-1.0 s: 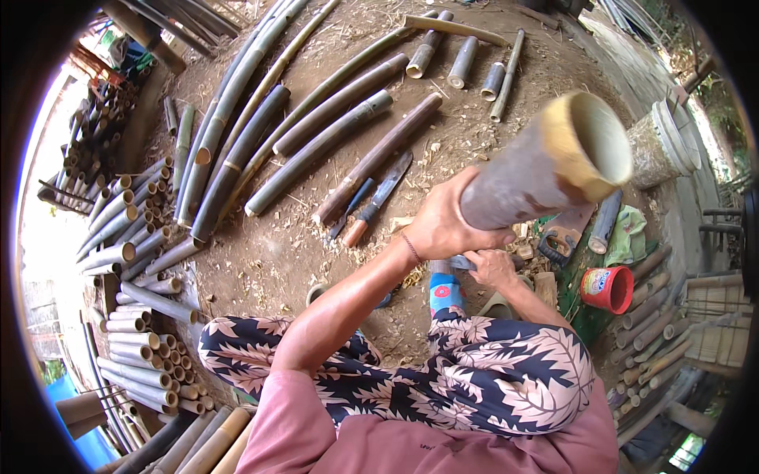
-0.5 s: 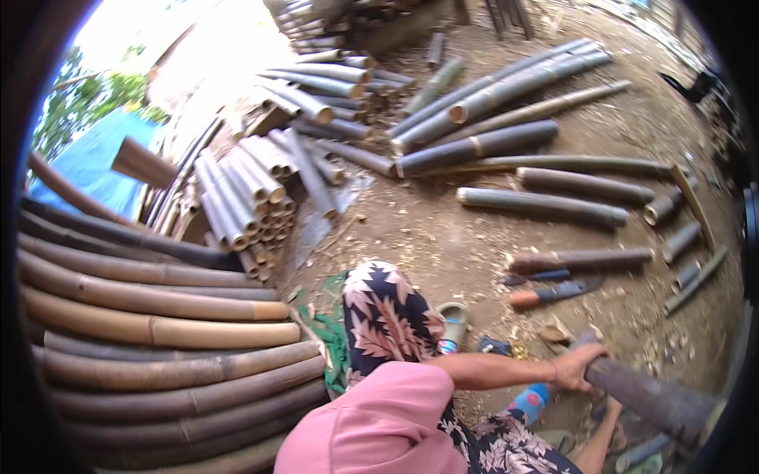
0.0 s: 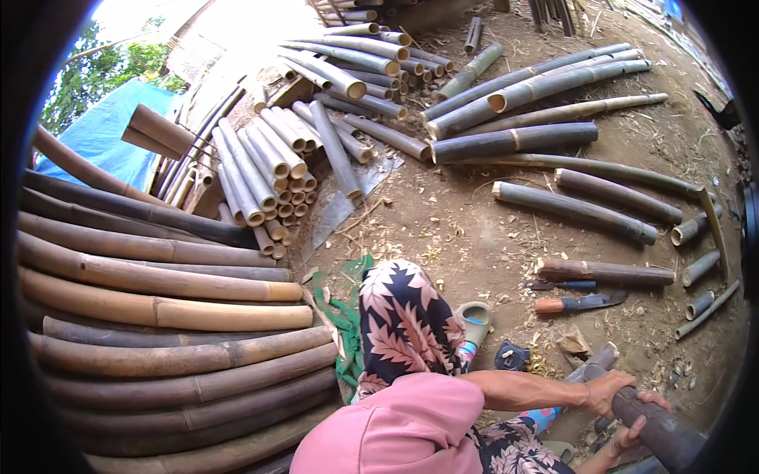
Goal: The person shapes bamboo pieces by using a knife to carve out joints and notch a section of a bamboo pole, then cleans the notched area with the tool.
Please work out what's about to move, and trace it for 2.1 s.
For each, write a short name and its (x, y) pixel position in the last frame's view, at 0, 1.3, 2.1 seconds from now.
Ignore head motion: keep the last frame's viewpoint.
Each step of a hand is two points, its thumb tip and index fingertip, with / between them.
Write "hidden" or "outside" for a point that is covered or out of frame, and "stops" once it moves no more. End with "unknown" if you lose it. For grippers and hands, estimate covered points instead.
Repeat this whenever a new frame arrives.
thick dark brown bamboo tube: (658, 431) (596, 251) (596, 251)
notched gray-brown bamboo section: (584, 374) (584, 374) (594, 363)
left hand: (607, 419)/(633, 390) (572, 365)/(569, 346) (550, 354)/(566, 372)
right hand: (641, 418)/(661, 397) (522, 408)/(522, 408) (575, 463)/(585, 461)

